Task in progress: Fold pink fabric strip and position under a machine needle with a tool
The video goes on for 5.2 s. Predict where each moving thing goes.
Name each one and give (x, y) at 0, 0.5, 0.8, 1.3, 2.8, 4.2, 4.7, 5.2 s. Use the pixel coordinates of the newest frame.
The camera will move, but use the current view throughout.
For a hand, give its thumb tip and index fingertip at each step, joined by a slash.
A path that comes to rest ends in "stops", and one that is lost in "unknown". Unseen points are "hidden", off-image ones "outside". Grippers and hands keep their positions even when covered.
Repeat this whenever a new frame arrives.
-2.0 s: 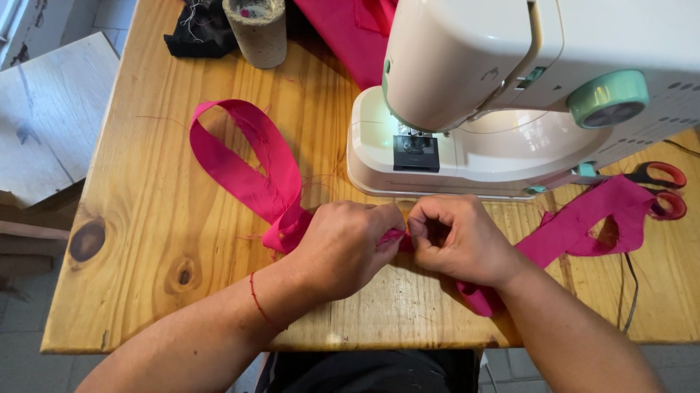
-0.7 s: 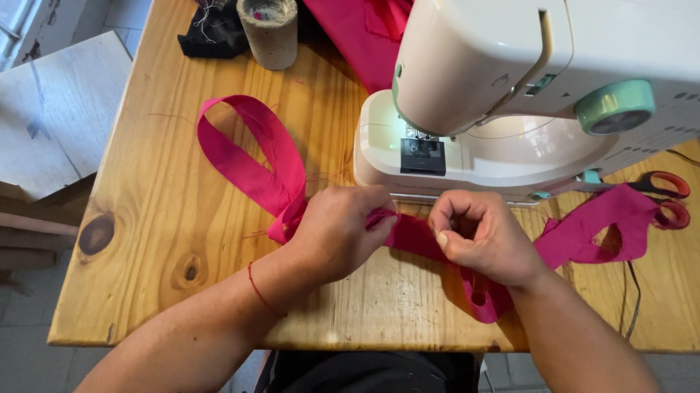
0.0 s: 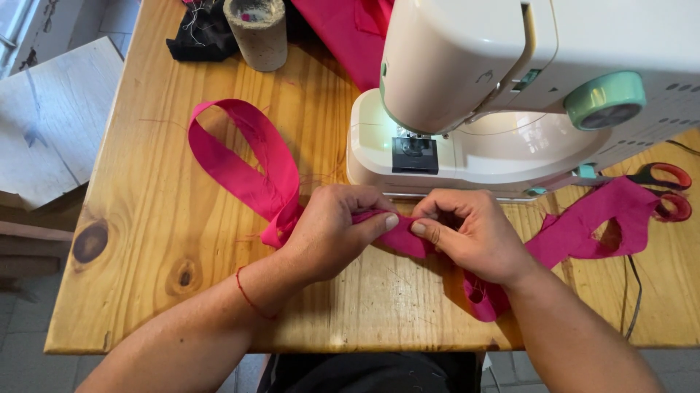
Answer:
long pink fabric strip: (400, 235) (401, 234) (403, 234) (401, 238) (274, 249) (378, 216) (374, 228) (376, 237)
red and black handled scissors: (641, 181) (641, 181) (641, 181) (641, 181) (470, 131) (467, 252) (472, 241) (473, 240)
left hand: (391, 219)/(399, 219) (391, 217)/(400, 219) (393, 222)/(401, 218) (398, 229)/(403, 218) (261, 244)/(267, 253) (368, 209)/(374, 211) (375, 217)/(380, 215) (378, 222)/(386, 210)
right hand: (408, 220)/(412, 231) (414, 215)/(417, 229) (415, 210)/(415, 227) (423, 203)/(422, 201) (512, 110)/(484, 102) (420, 248)/(395, 203) (407, 226)/(392, 216) (403, 231)/(400, 243)

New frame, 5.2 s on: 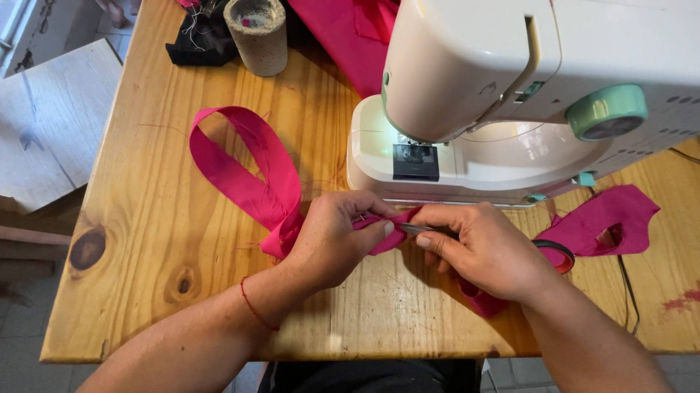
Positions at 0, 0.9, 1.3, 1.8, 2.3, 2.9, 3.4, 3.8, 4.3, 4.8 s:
long pink fabric strip: (388, 239) (389, 243) (390, 243) (390, 245) (391, 247) (392, 249) (392, 249) (392, 250) (390, 254) (390, 256)
left hand: (390, 224)/(398, 212) (393, 230)/(402, 218) (393, 230)/(401, 218) (394, 230)/(403, 220) (393, 230)/(402, 223) (394, 234)/(400, 228) (395, 235)/(400, 230) (396, 235)/(402, 228) (402, 236)/(406, 233) (399, 240)/(404, 236)

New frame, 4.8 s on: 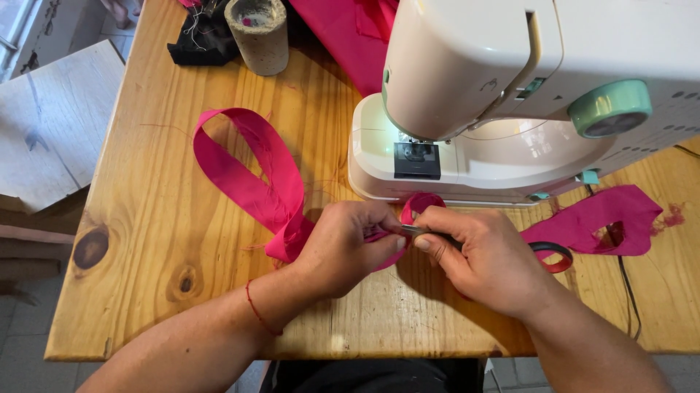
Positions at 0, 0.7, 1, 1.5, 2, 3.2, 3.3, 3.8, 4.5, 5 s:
long pink fabric strip: (392, 257) (396, 253) (402, 248) (402, 248) (402, 245) (407, 223) (406, 223) (407, 223) (402, 243) (398, 244)
red and black handled scissors: (485, 242) (495, 238) (494, 236) (495, 235) (495, 235) (506, 232) (506, 231) (506, 226) (490, 228) (511, 230)
left hand: (400, 241)/(406, 236) (401, 238)/(411, 237) (394, 235)/(406, 243) (393, 232)/(402, 242) (385, 234)/(401, 237) (386, 221)/(383, 237) (386, 220)/(380, 238) (393, 223)/(392, 216) (399, 228)/(401, 220) (392, 224)/(389, 238)
right hand: (418, 229)/(425, 253) (429, 235)/(410, 212) (431, 232)/(423, 232) (427, 232)/(424, 232) (427, 230)/(424, 234) (443, 227)/(430, 230) (429, 221)/(428, 232) (442, 207)/(429, 214) (430, 214)/(417, 218) (422, 219)/(446, 187)

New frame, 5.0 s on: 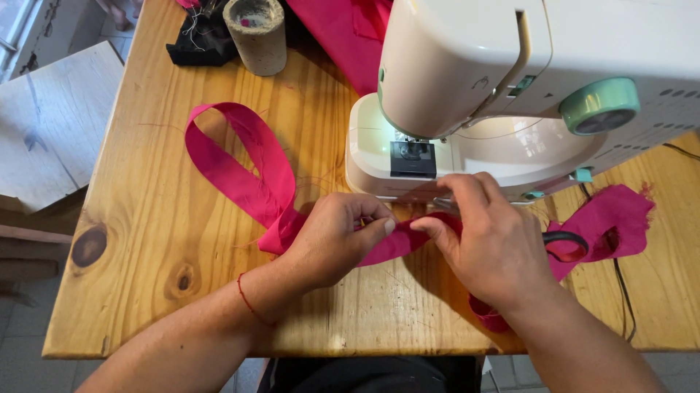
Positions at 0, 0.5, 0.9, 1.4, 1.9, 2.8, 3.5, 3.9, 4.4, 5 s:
long pink fabric strip: (396, 242) (392, 247) (392, 249) (392, 250) (392, 252) (394, 253) (395, 227) (392, 240) (394, 247) (397, 230)
red and black handled scissors: (507, 228) (494, 256) (488, 252) (487, 252) (489, 252) (490, 252) (496, 255) (510, 244) (491, 245) (474, 244)
left hand: (390, 223)/(387, 237) (393, 231)/(398, 232) (391, 231)/(402, 231) (394, 233)/(400, 239) (396, 235)/(404, 239) (396, 235)/(387, 249) (386, 227)/(390, 224) (386, 223)/(393, 232) (393, 235)/(395, 240) (394, 246)/(394, 232)
right hand: (419, 217)/(443, 186) (423, 247)/(416, 253) (418, 238)/(413, 251) (416, 239)/(412, 253) (417, 240)/(413, 252) (414, 235)/(414, 236) (414, 246)/(435, 267) (437, 233)/(422, 226) (407, 244)/(417, 241) (404, 246)/(409, 249)

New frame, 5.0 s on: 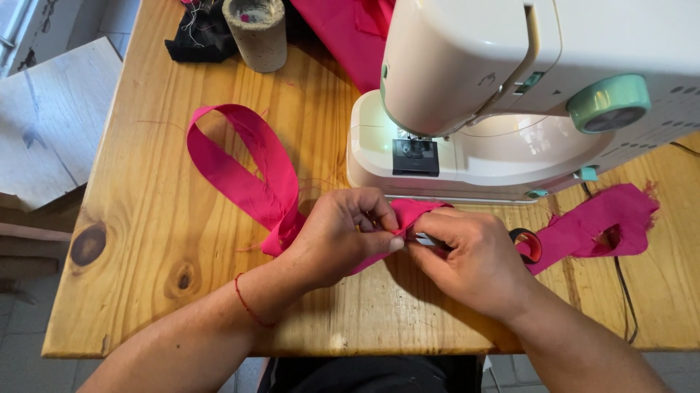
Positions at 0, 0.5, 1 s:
left hand: (397, 245)/(396, 231) (396, 239)/(398, 234) (377, 208)/(383, 207)

